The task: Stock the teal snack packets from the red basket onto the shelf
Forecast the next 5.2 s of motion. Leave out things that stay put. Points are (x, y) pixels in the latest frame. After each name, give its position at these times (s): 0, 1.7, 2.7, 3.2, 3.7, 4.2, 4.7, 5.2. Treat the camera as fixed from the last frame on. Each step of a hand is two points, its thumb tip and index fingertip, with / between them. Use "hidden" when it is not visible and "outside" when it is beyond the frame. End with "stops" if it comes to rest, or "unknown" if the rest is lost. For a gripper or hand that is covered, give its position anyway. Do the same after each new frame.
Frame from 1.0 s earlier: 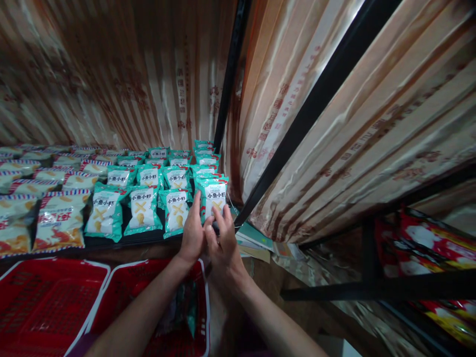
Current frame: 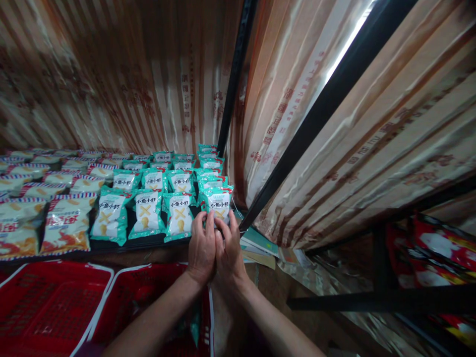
left hand: (210, 229)/(212, 211) (217, 245)/(216, 230) (216, 246)/(215, 229) (217, 248)/(216, 233) (212, 244)/(207, 229) stops
right hand: (220, 232)/(216, 219) (218, 241)/(218, 224) (216, 240)/(215, 227) (217, 244)/(215, 230) (216, 249)/(214, 236) (218, 250)/(214, 237) (217, 252)/(214, 240) (215, 250)/(212, 237)

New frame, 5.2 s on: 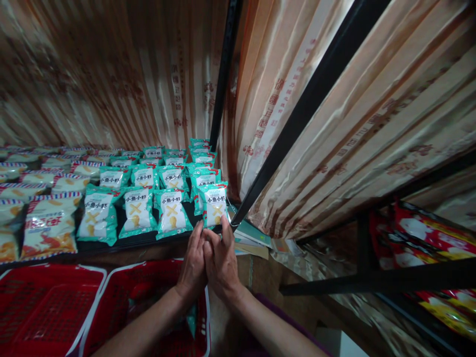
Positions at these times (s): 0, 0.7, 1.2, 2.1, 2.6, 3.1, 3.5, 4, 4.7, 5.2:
teal snack packet: hidden hidden hidden (180, 315) (171, 312) (157, 307) (140, 301) (164, 279) (152, 292) (131, 256)
left hand: (203, 242)/(202, 225) (202, 244)/(200, 226) (205, 253)/(205, 236) (153, 315)/(153, 306) unknown
right hand: (208, 245)/(205, 232) (209, 245)/(205, 234) (208, 247)/(203, 234) (179, 309)/(181, 298) (190, 285)/(190, 282) (183, 272)/(184, 268) (167, 263)/(160, 263) (175, 254)/(171, 254) (166, 261)/(164, 262) (150, 284)/(160, 273)

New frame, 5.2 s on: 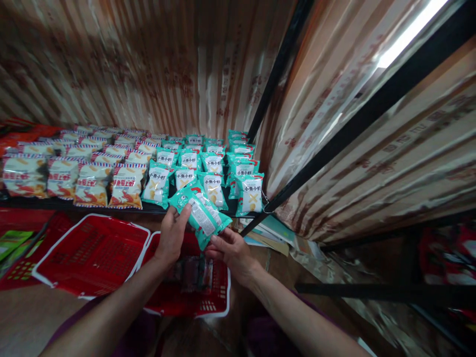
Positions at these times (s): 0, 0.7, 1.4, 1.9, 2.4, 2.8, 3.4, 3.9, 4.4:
teal snack packet: (199, 213) (204, 215) (199, 218) (198, 218) (198, 221) (200, 222) (202, 225) (208, 224) (208, 230)
left hand: (190, 206)/(189, 207) (189, 207)/(192, 209) (185, 209)/(188, 209) (181, 209)/(185, 215) (181, 210)/(187, 207) (188, 214)/(191, 208) (189, 216)/(195, 210) (202, 229)/(195, 211) (190, 208)/(195, 208)
right hand: (210, 236)/(211, 234) (213, 237)/(212, 236) (220, 230)/(220, 232) (221, 231)/(222, 230) (221, 231)/(217, 232) (221, 231)/(219, 226) (222, 245)/(218, 222) (205, 264)/(215, 213) (221, 240)/(210, 229)

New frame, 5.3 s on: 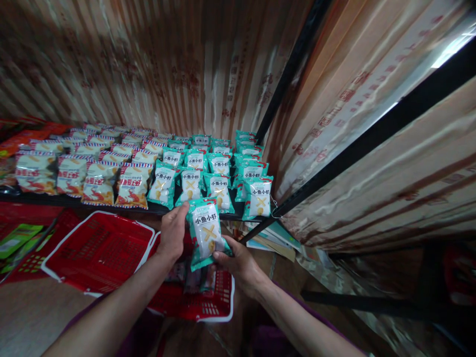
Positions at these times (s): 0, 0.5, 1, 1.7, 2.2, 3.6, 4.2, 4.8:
teal snack packet: (206, 232) (205, 234) (207, 236) (224, 213) (224, 202) (222, 188) stops
left hand: (188, 204)/(191, 213) (184, 204)/(186, 215) (184, 212)/(185, 222) (213, 196)/(212, 199) (222, 206)/(210, 192) (219, 192)/(212, 183) stops
right hand: (213, 254)/(212, 242) (218, 254)/(215, 243) (221, 252)/(219, 245) (223, 231)/(227, 217) (224, 221)/(227, 211) (222, 199)/(232, 183) (224, 202)/(235, 186) (225, 197)/(232, 182)

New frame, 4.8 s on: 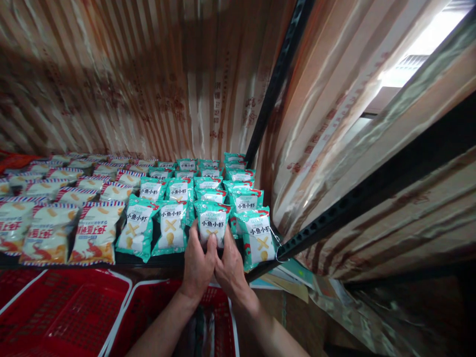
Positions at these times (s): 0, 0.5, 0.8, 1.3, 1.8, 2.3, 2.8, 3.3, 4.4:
teal snack packet: (259, 238) (259, 238) (259, 238) (259, 238) (258, 232) (253, 232) stops
left hand: (210, 235)/(198, 220) (208, 235)/(196, 215) (209, 234)/(196, 214) (210, 236)/(193, 217) (216, 241)/(204, 217) (216, 241)/(203, 219) (218, 242)/(202, 219) (223, 244)/(204, 220) (224, 245)/(203, 220)
right hand: (214, 239)/(221, 218) (214, 241)/(227, 219) (209, 255)/(225, 233) (226, 257)/(232, 236) (242, 247)/(247, 226) (241, 242)/(254, 222) (245, 235)/(255, 218) (243, 238)/(259, 221) (241, 245)/(254, 227)

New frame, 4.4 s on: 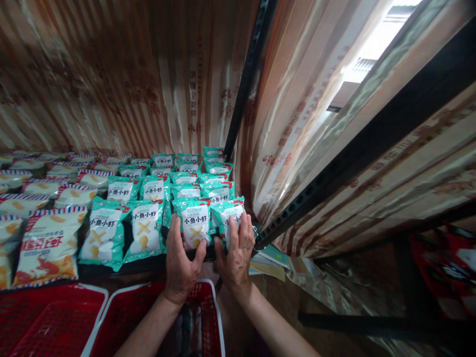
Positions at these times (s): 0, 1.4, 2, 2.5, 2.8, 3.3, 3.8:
teal snack packet: (145, 230) (145, 230) (140, 229) (148, 216) (150, 210) (150, 205) (151, 200)
left hand: (202, 241)/(178, 218) (143, 270)/(144, 251) (140, 264)/(139, 243) (139, 253)/(143, 233) (143, 246)/(145, 226) (146, 242)/(147, 222) (151, 241)/(142, 219)
right hand: (220, 238)/(231, 219) (177, 288)/(163, 268) (153, 262)/(147, 238) (149, 244)/(152, 222) (152, 237)/(155, 217) (150, 234)/(153, 214) (151, 228)/(156, 210)

